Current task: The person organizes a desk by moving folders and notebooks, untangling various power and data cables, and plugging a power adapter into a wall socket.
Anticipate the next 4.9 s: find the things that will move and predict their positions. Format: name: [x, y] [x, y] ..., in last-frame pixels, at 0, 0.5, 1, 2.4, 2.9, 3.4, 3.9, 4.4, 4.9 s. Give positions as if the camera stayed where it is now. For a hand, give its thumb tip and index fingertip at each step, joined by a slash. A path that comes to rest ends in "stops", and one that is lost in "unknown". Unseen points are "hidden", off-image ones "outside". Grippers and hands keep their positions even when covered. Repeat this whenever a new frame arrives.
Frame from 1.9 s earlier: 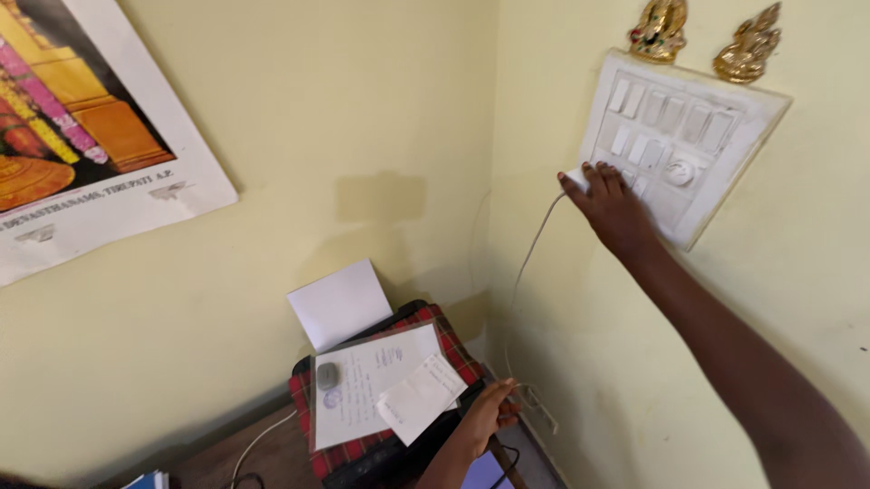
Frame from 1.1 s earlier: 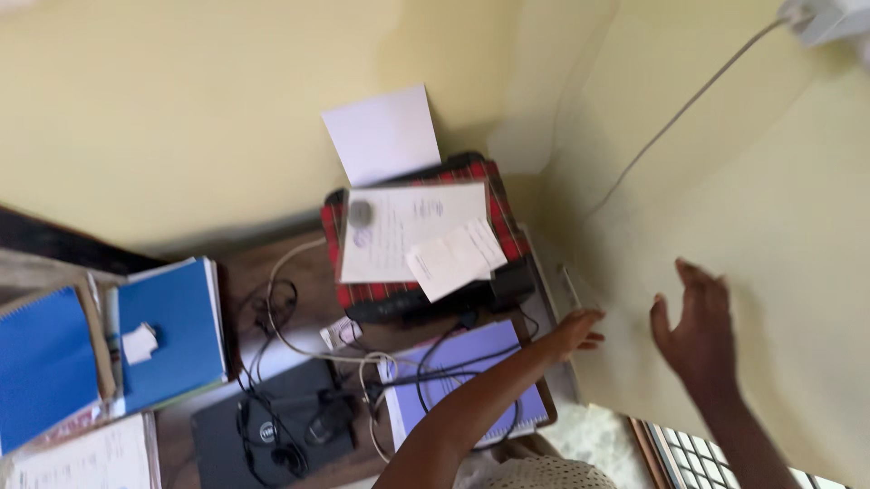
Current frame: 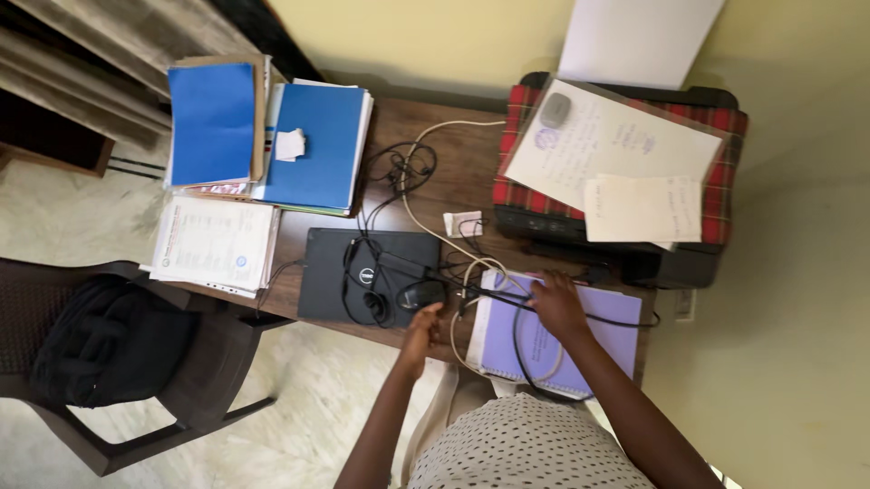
black laptop power adapter with cord: [402, 265] [374, 263] [370, 290] [415, 317] [462, 348] [403, 360] [324, 347] [271, 386] [306, 356]
left hand: [429, 311]/[439, 305] [494, 393]/[524, 331] [425, 269]/[423, 263] [377, 317]/[377, 304] [258, 284]/[277, 288] [137, 167]/[220, 184] outside/[51, 150] [162, 222]/[166, 113] [227, 238]/[207, 176]
right hand: [536, 305]/[530, 287] [601, 232]/[572, 246] [737, 348]/[713, 323] [426, 285]/[411, 186] [372, 267]/[322, 198] [395, 140]/[382, 138] [253, 237]/[312, 204] [194, 243]/[283, 244] [274, 211]/[337, 240]

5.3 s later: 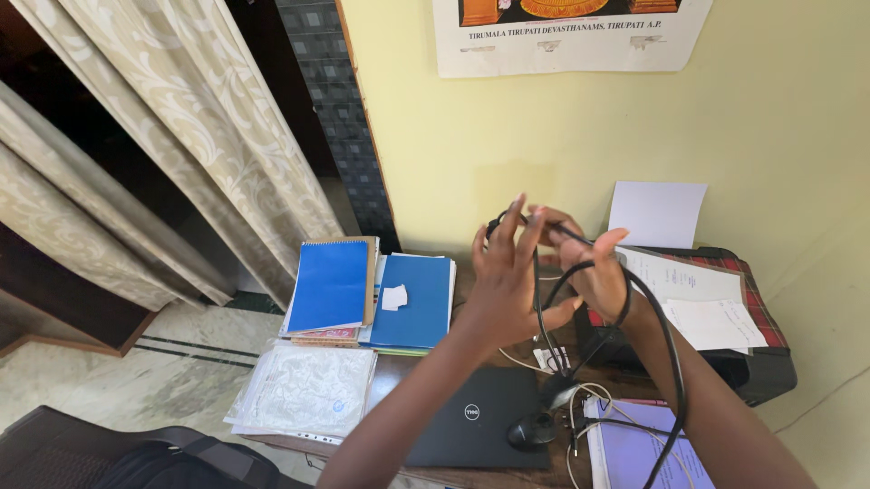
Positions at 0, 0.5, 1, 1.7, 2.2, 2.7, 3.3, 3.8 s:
black laptop power adapter with cord: [560, 390] [541, 422] [514, 484] [524, 414] [553, 435] [554, 428] [560, 419] [543, 385]
left hand: [569, 305]/[548, 218] [492, 256]/[499, 255] [553, 222]/[546, 232] [599, 139]/[595, 157] [567, 224]/[556, 225] [516, 235]/[516, 245] [430, 218]/[439, 220] [376, 221]/[374, 218]
right hand: [624, 236]/[536, 217] [545, 263]/[575, 205] [492, 336]/[529, 297] [527, 291]/[536, 259] [518, 320]/[530, 278] [589, 318]/[585, 325] [668, 297]/[660, 302] [754, 294]/[747, 299]

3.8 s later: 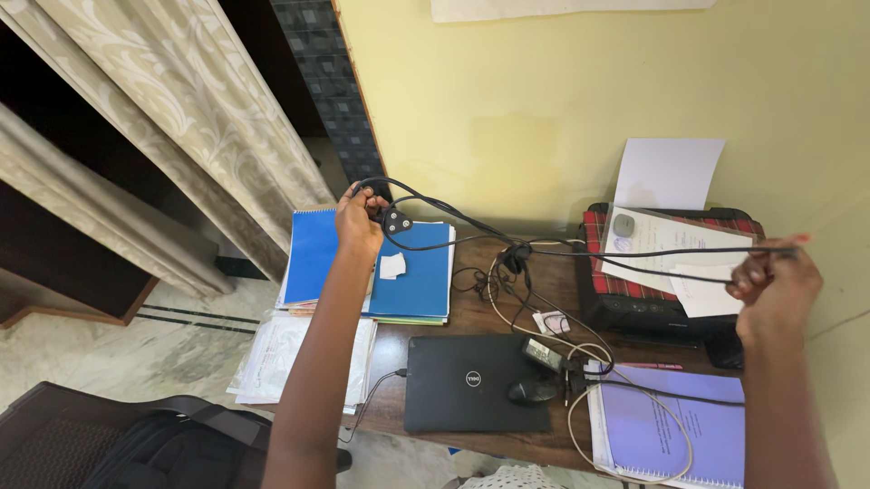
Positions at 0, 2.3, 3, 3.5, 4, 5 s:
left hand: [367, 189]/[366, 185] [527, 237]/[500, 231] [544, 97]/[490, 82] [657, 132]/[666, 53] [590, 254]/[615, 181] [543, 336]/[512, 293]

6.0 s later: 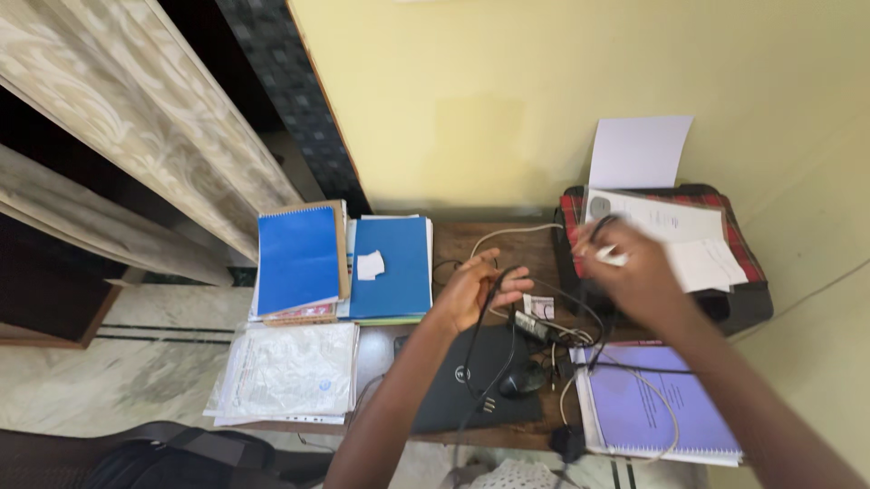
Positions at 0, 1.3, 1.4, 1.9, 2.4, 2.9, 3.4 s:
black laptop power adapter with cord: [531, 326] [530, 335] [531, 336] [530, 331] [521, 330] [525, 330] [550, 311]
left hand: [492, 270]/[494, 247] [207, 174]/[199, 185] [171, 183]/[164, 198] [263, 247]/[256, 246] [366, 304]/[356, 308] [525, 401]/[481, 338] [524, 302]/[523, 298]
right hand: [587, 252]/[582, 246] [632, 241]/[633, 235] [633, 234]/[635, 231] [664, 222]/[646, 221] [616, 223]/[605, 224] [586, 229]/[584, 230] [580, 288]/[588, 276]

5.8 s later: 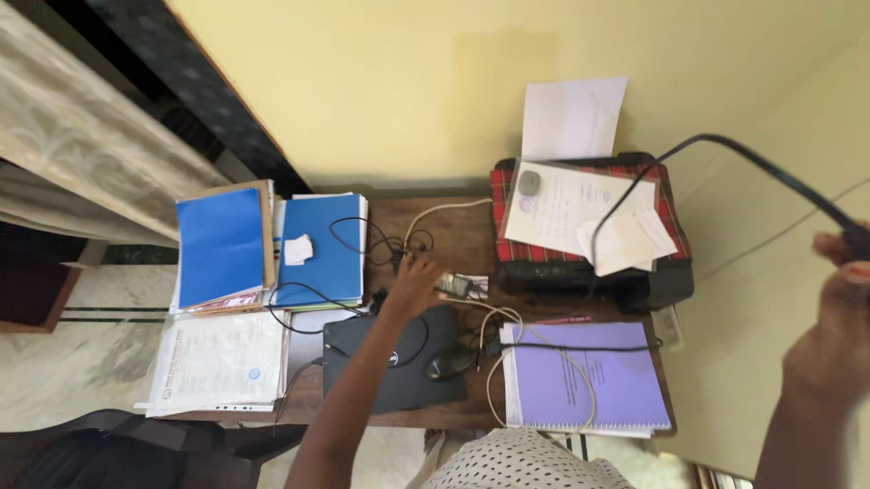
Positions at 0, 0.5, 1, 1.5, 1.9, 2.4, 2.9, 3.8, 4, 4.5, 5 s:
black laptop power adapter with cord: [453, 285] [418, 170] [418, 43] [336, 74] [186, 183] outside [545, 53] [516, 226] [489, 241] [321, 266] [280, 288]
left hand: [443, 298]/[446, 267] [413, 188]/[409, 135] [142, 216]/[85, 171] [63, 188]/[174, 192] [25, 38]/[174, 45] [289, 302]/[287, 311] [147, 330]/[185, 335] [223, 253]/[288, 252] [214, 260]/[273, 265] [260, 303]/[322, 278] [291, 347]/[317, 273]
right hand: [860, 274]/[834, 249] [567, 192]/[639, 115] [448, 106]/[470, 47] [379, 143]/[378, 134] [220, 197]/[230, 195] [290, 64]/[295, 46] unknown

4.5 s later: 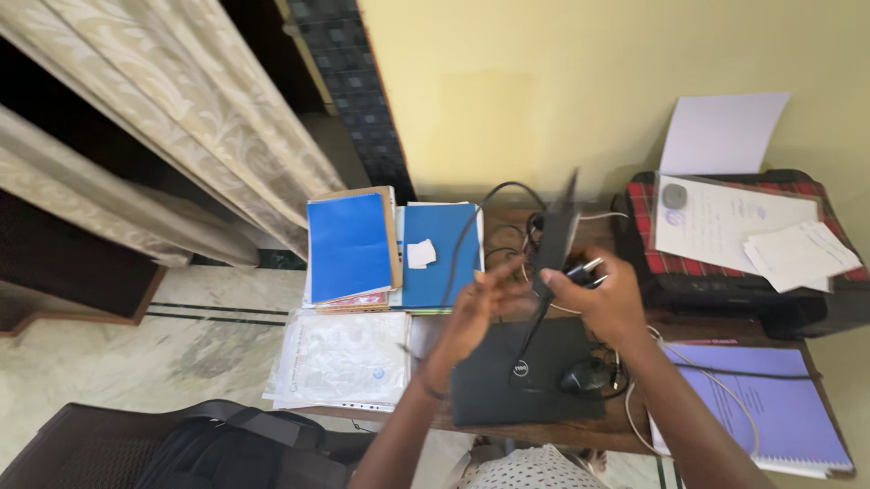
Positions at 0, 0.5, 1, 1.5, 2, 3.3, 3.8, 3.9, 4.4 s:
black laptop power adapter with cord: [555, 242] [525, 259] [754, 193] outside [768, 166] [768, 189] stops
black computer mouse: [586, 376] [586, 376] [586, 376] [586, 376] [586, 376] [586, 376] [590, 363] [589, 366] [540, 324]
left hand: [478, 277]/[514, 261] [527, 318]/[518, 254] [737, 236]/[730, 180] [845, 127]/outside [736, 185]/[736, 201] [628, 258]/[624, 247] [596, 376]/[576, 340] [601, 391]/[582, 347] [566, 324]/[544, 312]
right hand: [548, 275]/[559, 269] [520, 292]/[525, 284] [739, 213]/[756, 202] outside [766, 173]/[797, 155] [711, 241]/[732, 208] [681, 352]/[675, 341] [671, 358]/[665, 348] [668, 368]/[662, 361]

